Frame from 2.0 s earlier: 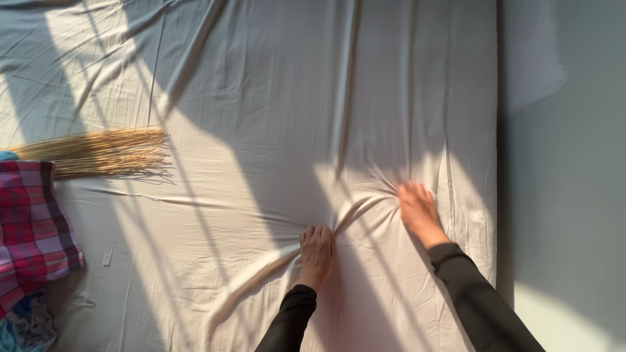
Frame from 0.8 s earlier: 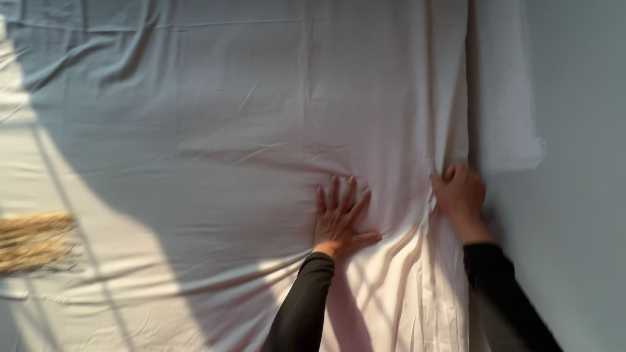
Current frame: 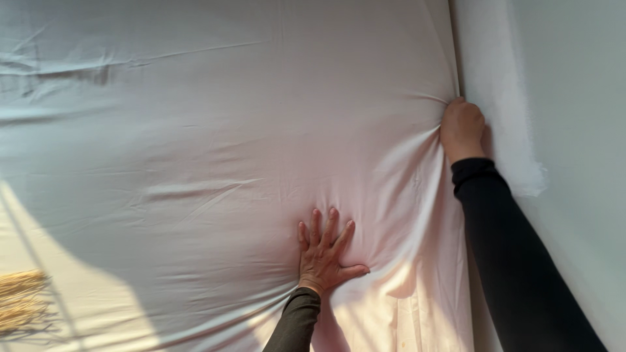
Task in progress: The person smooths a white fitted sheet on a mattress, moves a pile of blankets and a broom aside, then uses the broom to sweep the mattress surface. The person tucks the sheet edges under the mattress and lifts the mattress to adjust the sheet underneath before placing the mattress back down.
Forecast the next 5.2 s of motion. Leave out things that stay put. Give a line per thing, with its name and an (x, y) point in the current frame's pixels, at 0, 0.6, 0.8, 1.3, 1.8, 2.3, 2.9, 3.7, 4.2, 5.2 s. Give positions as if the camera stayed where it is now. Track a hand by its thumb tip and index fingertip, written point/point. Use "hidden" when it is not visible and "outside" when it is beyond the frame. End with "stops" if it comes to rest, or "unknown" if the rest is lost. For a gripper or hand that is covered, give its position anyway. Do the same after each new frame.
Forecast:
white fitted sheet: (225, 176) (228, 171) (232, 168) (247, 173) (248, 173) (259, 192) (265, 240) (269, 243) (264, 254) (231, 228)
left hand: (368, 275)/(351, 223) (366, 274)/(351, 221) (368, 274)/(352, 223) (360, 249)/(344, 199) (371, 206)/(349, 160) outside/(464, 299) outside/(459, 323) outside outside outside
right hand: (457, 111)/(458, 111) (459, 118)/(454, 117) (465, 123)/(452, 124) (453, 195)/(442, 194) (443, 175)/(437, 175) (458, 239)/(450, 231) (458, 281)/(444, 276) (453, 270)/(444, 269) (450, 330)/(444, 308) (456, 323)/(455, 310)

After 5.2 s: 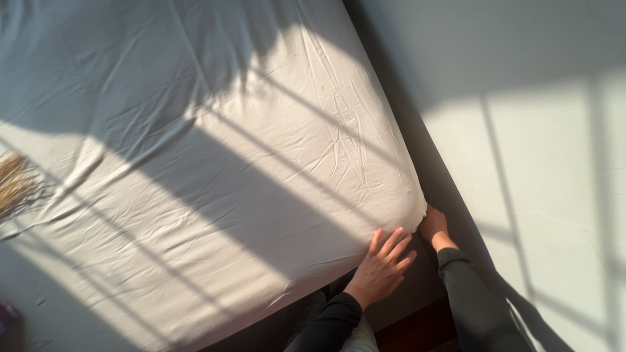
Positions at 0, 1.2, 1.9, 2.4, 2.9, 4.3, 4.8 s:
white fitted sheet: (186, 147) outside stops
left hand: (402, 280)/(413, 256) outside outside outside outside outside outside
right hand: (420, 213)/(419, 203) (248, 284)/(255, 263) outside outside outside outside outside

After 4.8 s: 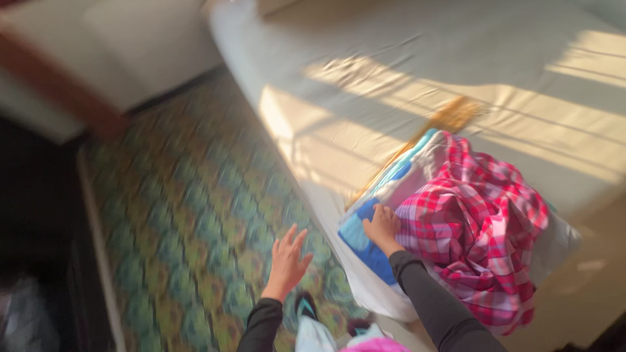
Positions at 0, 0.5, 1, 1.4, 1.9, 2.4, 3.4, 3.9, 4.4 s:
pile of folded blankets with pink plaid cloth: (460, 225) (460, 225) (460, 225) (460, 225) (460, 225) (460, 225) (460, 225) (460, 225) (401, 198)
left hand: (309, 258)/(303, 232) (292, 186)/(294, 164) (304, 168)/(310, 147) (329, 160)/(335, 140) (347, 154)/(355, 135) (354, 158)/(364, 140) (336, 164)/(344, 144) (337, 168)/(345, 149) (362, 167)/(347, 156)
right hand: (365, 222)/(375, 207) (355, 189)/(370, 181) (370, 190)/(390, 186) (377, 194)/(399, 191) (378, 192)/(403, 193) (385, 183)/(399, 183) (384, 185)/(399, 180) (399, 172)/(410, 164) (470, 214)/(502, 238)

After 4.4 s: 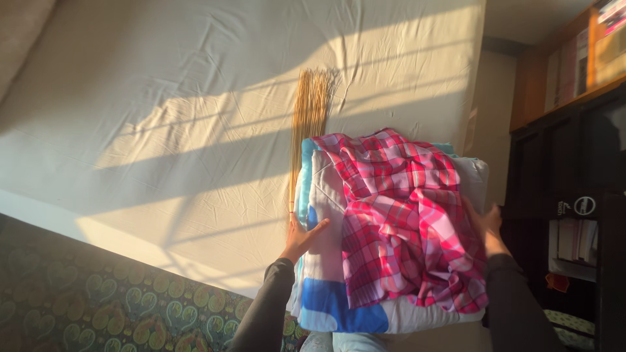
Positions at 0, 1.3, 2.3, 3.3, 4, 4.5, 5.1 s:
pile of folded blankets with pink plaid cloth: (391, 230) (398, 226) (331, 213) (87, 142) (67, 69) (45, 31) (41, 65)
left hand: (328, 224)/(296, 211) (337, 224)/(309, 230) (193, 282)/(178, 227) outside outside outside outside
right hand: (459, 196)/(497, 198) (466, 218)/(454, 225) (418, 212)/(407, 201) (138, 92)/(140, 79) (123, 55)/(134, 64) (53, 26)/(74, 47) (13, 80)/(55, 88)

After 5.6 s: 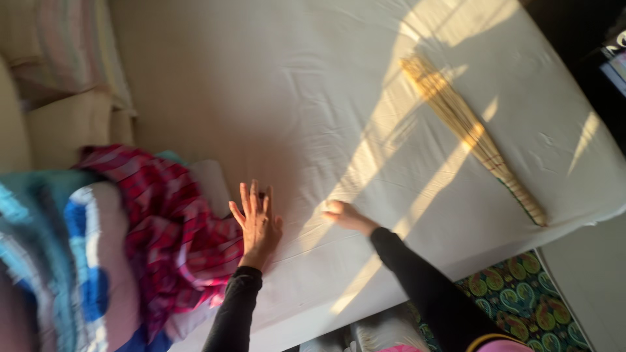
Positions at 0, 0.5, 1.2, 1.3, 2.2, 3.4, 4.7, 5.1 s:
straw stick broom: (473, 139) (452, 111) (370, 123) (398, 91) (593, 105) outside outside outside
left hand: (278, 220)/(269, 188) (356, 208)/(346, 181) (370, 204)/(356, 185) (369, 205)/(356, 186) (375, 203)/(366, 178) (459, 254)/(452, 225) (592, 158)/(579, 135) outside/(613, 85)
right hand: (322, 214)/(330, 211) (474, 200)/(493, 183) (403, 171)/(404, 169) (425, 148)/(430, 154) (521, 194)/(534, 206) (579, 290)/(584, 298) outside outside

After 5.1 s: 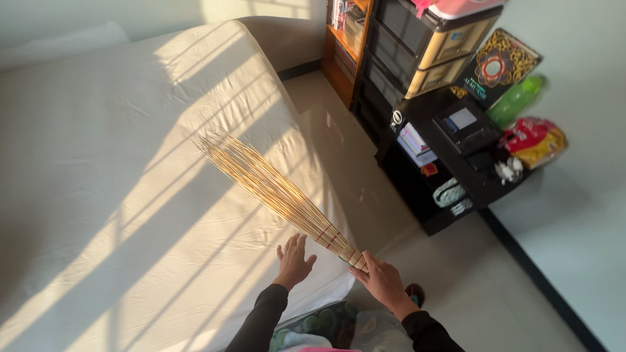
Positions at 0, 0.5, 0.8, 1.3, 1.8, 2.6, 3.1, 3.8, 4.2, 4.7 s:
white fitted sheet: (137, 186) (137, 186) (137, 186) (137, 186) (137, 186) (137, 186) (137, 186) (137, 186) (137, 186) (255, 139)
straw stick broom: (286, 202) (325, 159) (315, 150) (278, 122) (230, 94) (272, 59) (212, 120) (233, 120) (241, 123) (241, 123)
left hand: (314, 257)/(305, 235) (363, 205)/(347, 190) (352, 187)/(336, 180) (323, 154)/(309, 153) (309, 127)/(290, 127) (305, 99)/(292, 106) (267, 111)/(262, 120) (284, 102)/(271, 110) (309, 80)/(296, 80) (299, 85)/(290, 91)
right hand: (350, 269)/(364, 262) (399, 201)/(407, 194) (389, 175)/(395, 167) (346, 128)/(349, 121) (297, 92)/(296, 85) (322, 78)/(324, 78) (295, 93)/(292, 95) (302, 77)/(301, 77) (287, 73)/(286, 73) (270, 79)/(270, 77)

